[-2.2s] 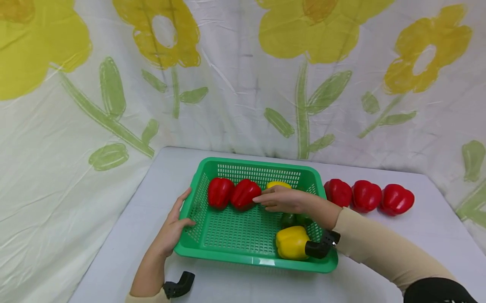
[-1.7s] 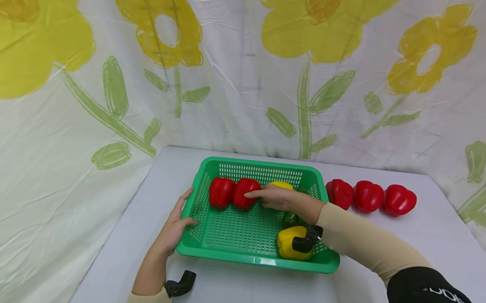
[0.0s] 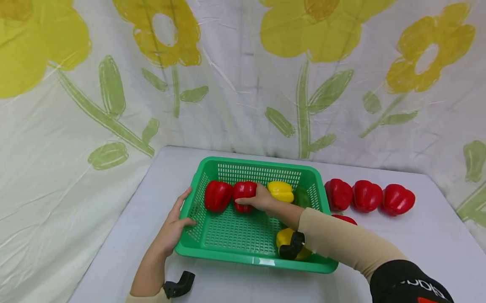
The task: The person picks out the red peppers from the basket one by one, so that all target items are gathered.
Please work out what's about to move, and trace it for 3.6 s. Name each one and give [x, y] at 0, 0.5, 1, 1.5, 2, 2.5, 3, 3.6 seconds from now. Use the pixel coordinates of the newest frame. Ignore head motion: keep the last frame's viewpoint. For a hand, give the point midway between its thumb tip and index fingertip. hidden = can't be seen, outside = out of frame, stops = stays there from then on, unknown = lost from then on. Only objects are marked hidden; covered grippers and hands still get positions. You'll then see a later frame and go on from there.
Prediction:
red bell pepper: [244, 196] [245, 194] [246, 194] [251, 192] [261, 188] [275, 194] [288, 205] [311, 219]
right hand: [240, 194] [242, 190] [242, 190] [249, 187] [259, 184] [274, 189] [288, 200] [312, 216]

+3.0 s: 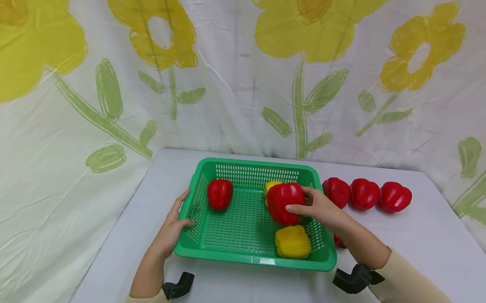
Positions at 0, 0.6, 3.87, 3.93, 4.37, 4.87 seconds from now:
red bell pepper: [286, 204] [309, 217] hidden hidden hidden [373, 236]
right hand: [286, 199] [309, 214] unknown

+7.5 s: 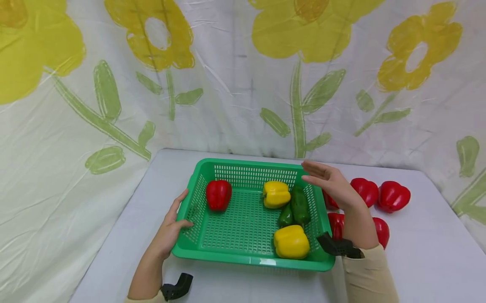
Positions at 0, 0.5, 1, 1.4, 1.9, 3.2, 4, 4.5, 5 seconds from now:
right hand: [302, 171] [282, 169] [260, 168] [241, 176] [227, 182] [217, 189] stops

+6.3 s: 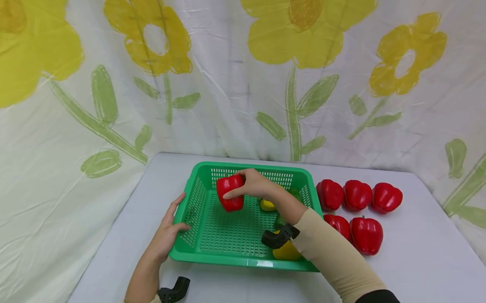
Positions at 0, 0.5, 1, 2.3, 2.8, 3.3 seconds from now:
red bell pepper: [230, 193] [240, 195] [261, 198] [324, 236] [356, 248] hidden
right hand: [226, 186] [237, 187] [257, 191] [322, 227] [355, 237] unknown

